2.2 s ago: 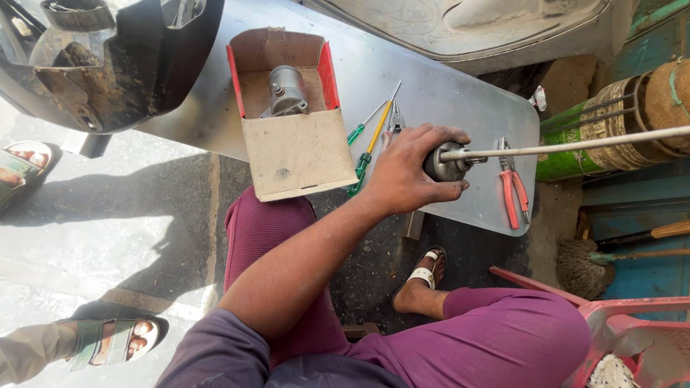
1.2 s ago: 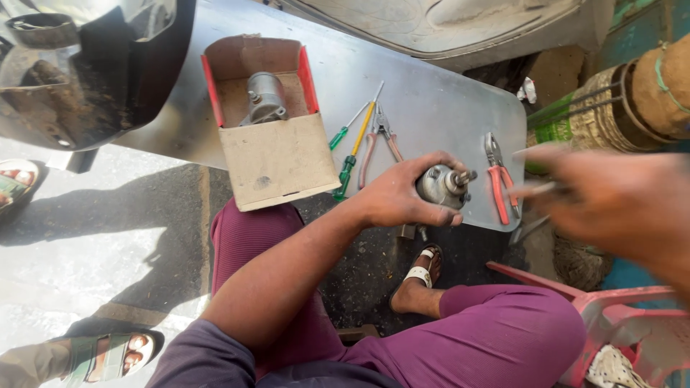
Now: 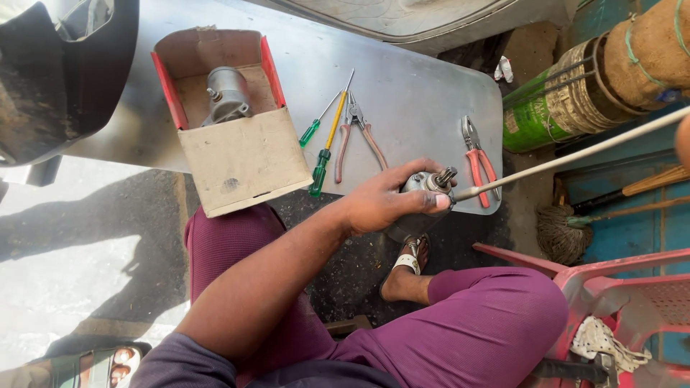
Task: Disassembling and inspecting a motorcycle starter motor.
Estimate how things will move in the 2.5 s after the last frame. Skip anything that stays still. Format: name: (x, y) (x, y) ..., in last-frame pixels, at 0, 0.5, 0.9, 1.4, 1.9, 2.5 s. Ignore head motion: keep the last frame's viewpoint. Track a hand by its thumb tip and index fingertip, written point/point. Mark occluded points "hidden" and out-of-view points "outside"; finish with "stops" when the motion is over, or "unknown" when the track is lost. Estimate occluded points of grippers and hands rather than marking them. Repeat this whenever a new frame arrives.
grey metal starter motor: (425, 190) (427, 195) (424, 186) (409, 183) (413, 184) (417, 195)
long T-handle socket wrench: hidden hidden hidden (561, 110) (561, 119) (542, 124)
left hand: (442, 202)/(446, 179) (446, 214)/(446, 188) (444, 209)/(445, 180) (428, 199)/(428, 173) (429, 197)/(431, 172) (422, 197)/(433, 175)

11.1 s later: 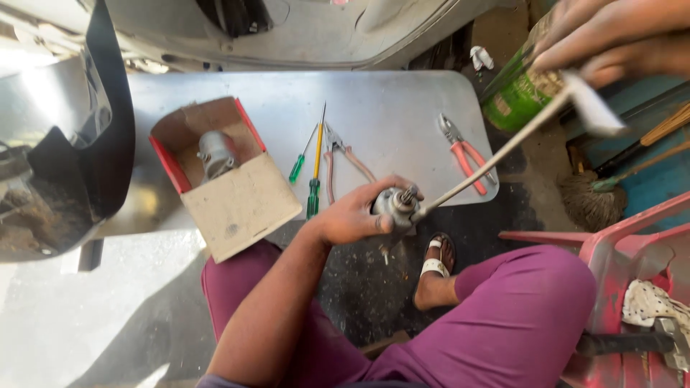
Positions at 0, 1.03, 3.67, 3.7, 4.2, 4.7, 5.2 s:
grey metal starter motor: (396, 207) (395, 205) (367, 225) (367, 225) (345, 221) stops
long T-handle socket wrench: hidden (502, 158) (433, 157) (429, 154) (447, 159) (401, 182) (395, 171)
left hand: (388, 229)/(416, 193) (394, 227)/(415, 191) (374, 247)/(377, 211) (373, 251)/(376, 212) (369, 247)/(353, 202) (361, 245)/(348, 201) (363, 245)/(350, 201)

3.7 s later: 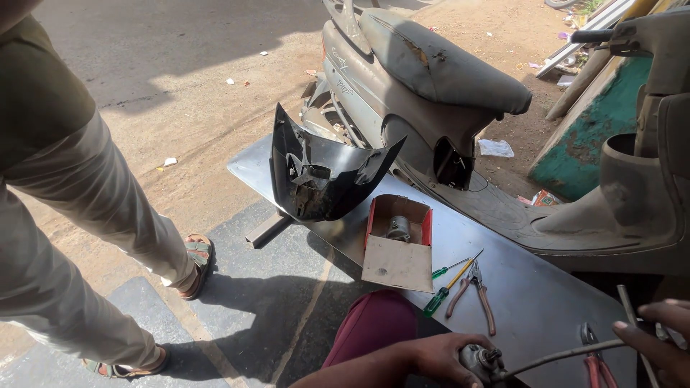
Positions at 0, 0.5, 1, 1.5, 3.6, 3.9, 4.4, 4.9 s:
grey metal starter motor: (480, 362) (473, 338) (470, 331) (471, 335) (471, 370) (460, 366) (454, 376) (452, 377)
long T-handle socket wrench: (567, 354) (589, 366) (563, 327) (567, 314) hidden outside outside outside
left hand: (475, 385)/(492, 359) (485, 371)/(487, 331) (478, 364)/(487, 325) (480, 366)/(488, 327) (466, 382)/(480, 351) (451, 378)/(471, 348) outside/(469, 360) outside/(469, 359)
right hand: (625, 369)/(623, 329) (627, 337)/(607, 309) (620, 331)/(610, 302) (630, 327)/(618, 284) unknown

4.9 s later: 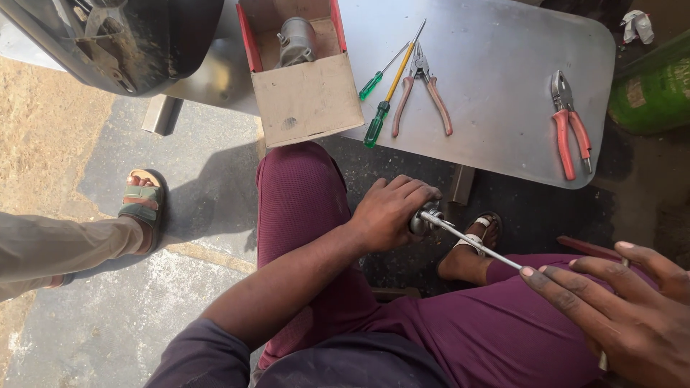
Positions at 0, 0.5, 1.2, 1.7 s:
grey metal starter motor: (422, 219) (412, 192) (394, 212) (424, 186)
long T-handle socket wrench: (498, 257) (511, 257) (453, 287) (544, 239)
left hand: (420, 234)/(436, 193) (415, 210)/(430, 176) (417, 233)/(428, 218) (427, 205)/(431, 164)
right hand: (567, 319)/(537, 282) (541, 293)/(527, 262) (487, 318)/(469, 309) (648, 263)/(614, 238)

